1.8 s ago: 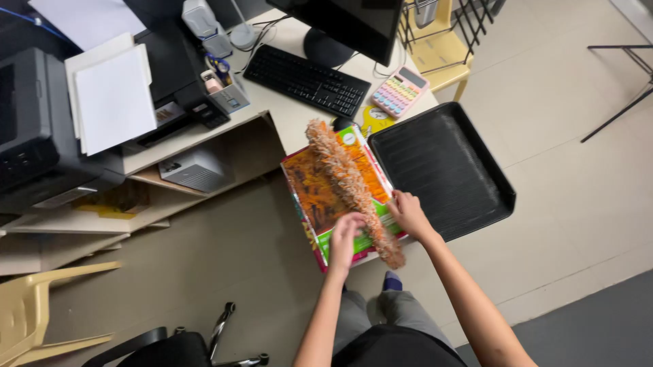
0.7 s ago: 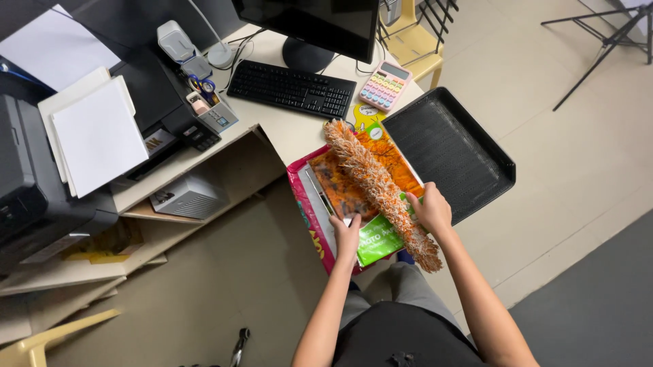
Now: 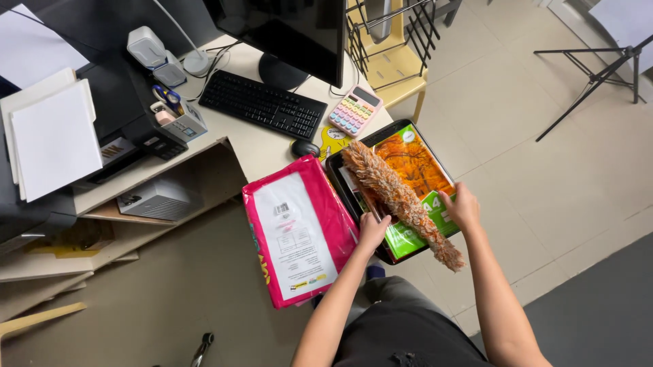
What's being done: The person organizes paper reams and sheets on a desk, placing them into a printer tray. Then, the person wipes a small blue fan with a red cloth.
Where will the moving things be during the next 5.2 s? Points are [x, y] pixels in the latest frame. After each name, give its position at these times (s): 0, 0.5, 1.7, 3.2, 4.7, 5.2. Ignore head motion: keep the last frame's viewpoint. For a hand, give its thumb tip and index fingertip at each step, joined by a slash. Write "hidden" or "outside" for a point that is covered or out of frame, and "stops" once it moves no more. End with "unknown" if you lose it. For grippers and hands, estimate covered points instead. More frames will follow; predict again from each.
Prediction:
orange and green photo paper pack stack: [404, 192] [426, 151] stops
fluffy orange duster: [400, 202] [389, 160] hidden hidden hidden hidden
stack of white paper and cream folders: [53, 136] [53, 136] [53, 136] [129, 60] [202, 77] [168, 99]
left hand: [389, 217]/[379, 215] [386, 205]/[380, 196] [207, 144]/[213, 140] [158, 136]/[161, 136] [230, 85]/[248, 100] [138, 64]/[139, 61]
right hand: [438, 192]/[453, 187] [404, 183]/[407, 161] [238, 120]/[231, 107] [199, 86]/[210, 90] [220, 49]/[215, 38] [171, 50]/[176, 41]

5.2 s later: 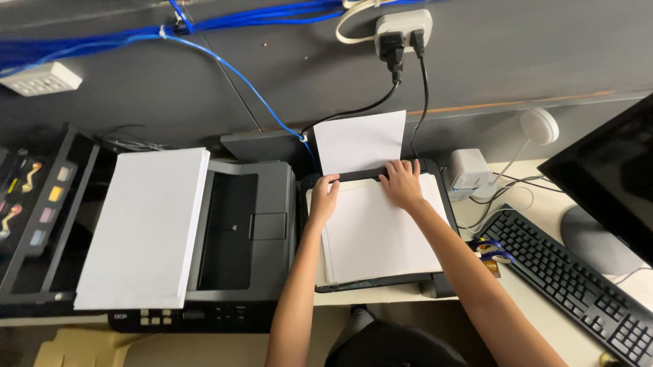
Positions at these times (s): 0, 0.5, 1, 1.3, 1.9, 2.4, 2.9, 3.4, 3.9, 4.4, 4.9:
left hand: [338, 182]/[337, 176] [330, 188]/[323, 176] [327, 168]/[307, 153] [332, 179]/[311, 158] [425, 321]/[438, 310] outside outside outside outside outside outside
right hand: [380, 177]/[387, 167] [374, 166]/[377, 172] [379, 164]/[389, 148] [379, 180]/[395, 159] [429, 319]/[443, 298] outside outside outside outside outside outside

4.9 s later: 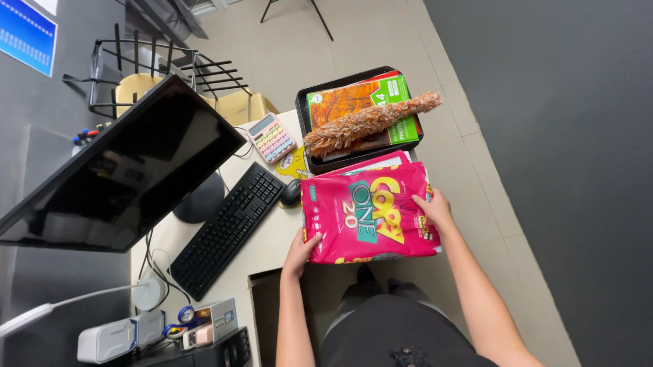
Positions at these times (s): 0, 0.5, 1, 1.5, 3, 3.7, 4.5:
pink Copy One paper ream with teal logo: [367, 214] [368, 178] [346, 144] [332, 136] [312, 183] stops
pink Copy One paper ream with blue logo: [372, 163] [372, 163] [372, 163] [372, 163] [372, 229] [348, 211] [349, 226]
left hand: [319, 234]/[317, 223] [309, 206]/[306, 192] [309, 185]/[293, 175] [307, 191]/[284, 179] [324, 231]/[322, 235] [303, 236]/[291, 222] [301, 245]/[296, 239]
right hand: [413, 197]/[427, 188] [422, 168]/[428, 155] [396, 150]/[407, 122] [381, 165]/[393, 137] [406, 204]/[410, 200] [399, 197]/[397, 182] [409, 227]/[409, 224]

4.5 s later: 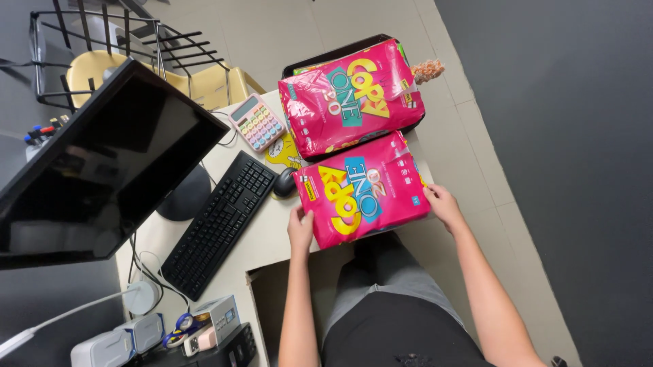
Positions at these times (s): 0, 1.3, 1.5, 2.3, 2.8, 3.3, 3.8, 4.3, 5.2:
pink Copy One paper ream with blue logo: [360, 190] [331, 218] stops
white sheet of paper: hidden hidden [382, 210] [374, 205] [413, 191] [507, 174] [399, 193] [324, 231] [114, 351]
left hand: [311, 211]/[305, 205] [375, 224]/[365, 212] [381, 226]/[370, 218] [385, 234]/[376, 225] [385, 232]/[383, 229] [455, 231]/[474, 233] [378, 202]/[377, 188] [330, 262]/[328, 245] outside
right hand: [423, 188]/[423, 186] [405, 225]/[399, 209] [396, 230]/[392, 209] [380, 210]/[383, 208] [462, 196]/[459, 189] [552, 195]/[550, 181] [494, 195]/[486, 182] [379, 189]/[372, 164] [161, 297]/[157, 291]

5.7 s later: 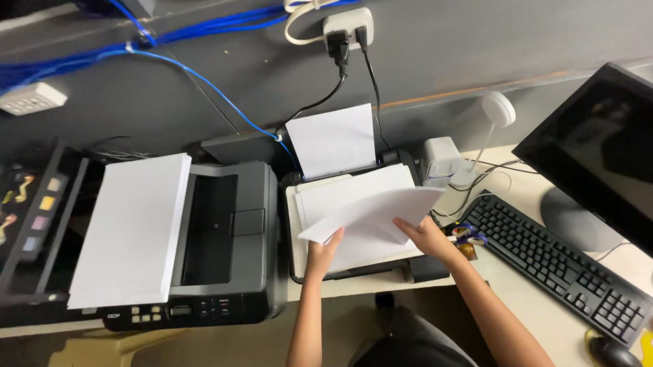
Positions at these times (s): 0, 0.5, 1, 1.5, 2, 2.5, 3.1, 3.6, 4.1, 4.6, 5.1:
white sheet of paper: [371, 212] [342, 185] [310, 144] [315, 182] [326, 195] [324, 195] [310, 153] [309, 153] [320, 150] stops
left hand: [341, 229]/[337, 221] [305, 194]/[312, 180] [291, 167]/[288, 161] [284, 168]/[285, 162] [277, 179]/[281, 171] [275, 189]/[281, 184] [292, 178]/[272, 168] [278, 178]/[275, 175] [302, 206]/[295, 194] [383, 266]/[386, 249] [478, 349]/[485, 331]
right hand: [397, 219]/[396, 215] [374, 179]/[360, 168] [349, 147]/[355, 149] [351, 153]/[343, 144] [358, 166]/[350, 159] [349, 167]/[344, 158] [345, 171]/[356, 139] [352, 155]/[354, 144] [360, 194]/[358, 169] [392, 268]/[390, 239] outside

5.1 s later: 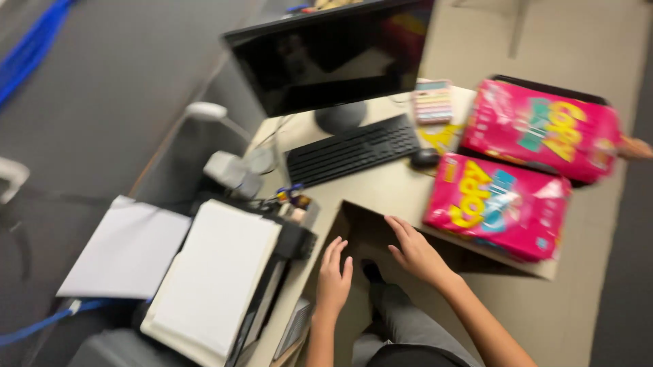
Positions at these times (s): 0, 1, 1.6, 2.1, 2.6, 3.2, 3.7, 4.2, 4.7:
white sheet of paper: hidden hidden hidden hidden hidden [558, 220] [620, 214] [565, 173] [532, 175]
left hand: [349, 258]/[344, 242] [543, 237]/[535, 206] [547, 236]/[531, 215] [542, 232]/[530, 215] [536, 233]/[527, 218] [540, 244]/[535, 236] [579, 263]/[578, 269] [571, 209]/[555, 201] [489, 198]/[483, 198]
right hand: [391, 248]/[388, 216] [525, 235]/[528, 217] [529, 232]/[528, 213] [533, 217]/[529, 212] [535, 209]/[526, 208] [588, 230]/[584, 227] outside outside [577, 189]/[566, 180]

